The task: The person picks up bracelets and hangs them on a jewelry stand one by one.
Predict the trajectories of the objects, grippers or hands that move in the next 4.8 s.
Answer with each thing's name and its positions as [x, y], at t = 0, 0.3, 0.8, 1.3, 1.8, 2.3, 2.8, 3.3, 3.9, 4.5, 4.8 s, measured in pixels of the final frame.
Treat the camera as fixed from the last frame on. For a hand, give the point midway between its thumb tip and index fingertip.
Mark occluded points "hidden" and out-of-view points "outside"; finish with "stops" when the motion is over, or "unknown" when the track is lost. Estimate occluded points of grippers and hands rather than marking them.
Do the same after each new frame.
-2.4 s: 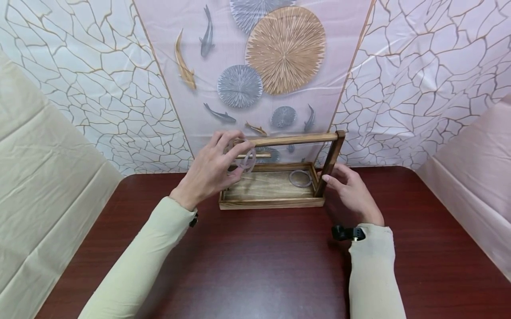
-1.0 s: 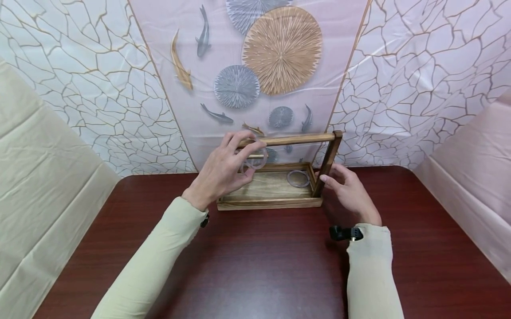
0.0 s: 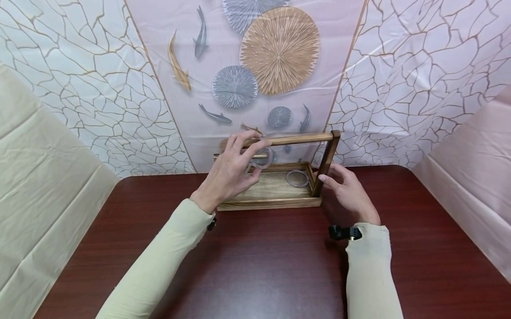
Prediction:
translucent pale pink bangle: [259, 152] [261, 151] [267, 150] [270, 151] [272, 149] [274, 150] [278, 148] [279, 149] [283, 148] [290, 147] [294, 147]
left hand: [269, 155] [272, 155] [277, 155] [279, 154] [282, 154] [283, 153] [288, 152] [290, 152] [294, 151] [300, 151] [303, 151]

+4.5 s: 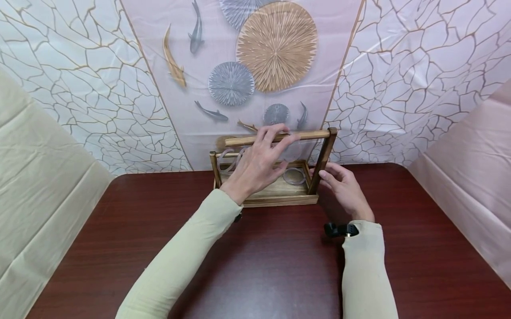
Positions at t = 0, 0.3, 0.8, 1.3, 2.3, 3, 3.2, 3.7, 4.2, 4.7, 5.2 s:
translucent pale pink bangle: [287, 145] [291, 145] [295, 145] [299, 145] stops
left hand: [297, 149] [300, 149] [304, 148] [307, 148] [312, 148] [307, 148] [305, 150] [299, 158] [296, 163] [296, 170] [298, 175]

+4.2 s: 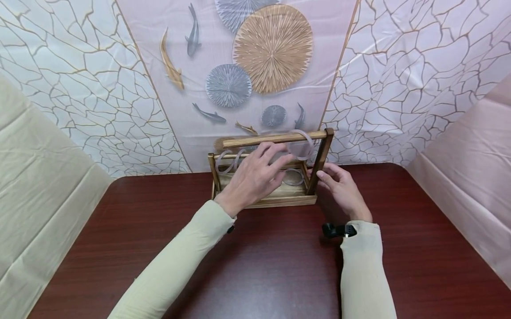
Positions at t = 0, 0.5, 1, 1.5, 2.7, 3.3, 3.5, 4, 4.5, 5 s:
left hand: [293, 163] [294, 171] [296, 176] [298, 177] [305, 178] [306, 178] [305, 178] stops

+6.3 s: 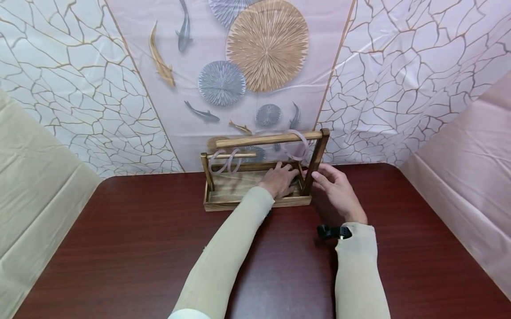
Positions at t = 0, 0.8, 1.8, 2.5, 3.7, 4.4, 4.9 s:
translucent pale lilac bangle: hidden hidden [289, 181] [288, 180] [287, 179] [281, 178] [277, 178]

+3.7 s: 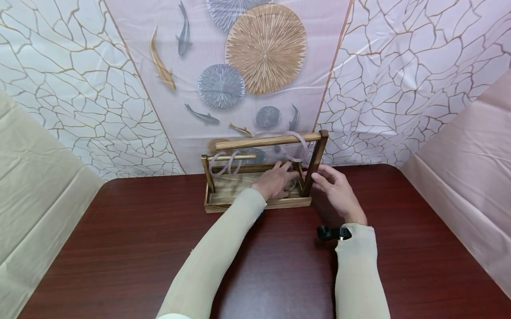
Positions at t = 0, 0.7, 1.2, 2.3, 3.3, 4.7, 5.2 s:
translucent pale lilac bangle: [287, 180] [281, 179] [277, 179] [275, 179] [273, 178] [266, 178] [262, 178]
left hand: [300, 185] [296, 184] [293, 183] [291, 182] [287, 184] [281, 182] [278, 182]

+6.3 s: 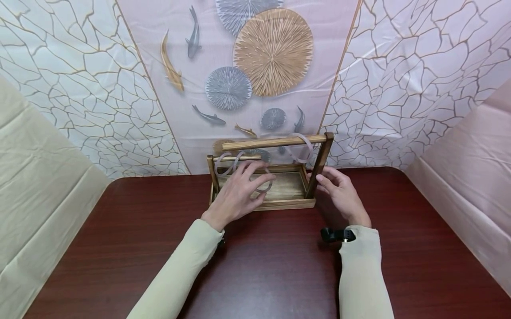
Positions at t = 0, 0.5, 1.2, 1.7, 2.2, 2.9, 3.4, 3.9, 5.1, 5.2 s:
translucent pale lilac bangle: [260, 179] [259, 179] [257, 178] [253, 175] [250, 173] [244, 171] [237, 168] [235, 165] [232, 161] [232, 160]
left hand: [275, 184] [274, 184] [272, 183] [267, 179] [265, 177] [258, 173] [249, 170] [248, 166] [245, 160] [246, 160]

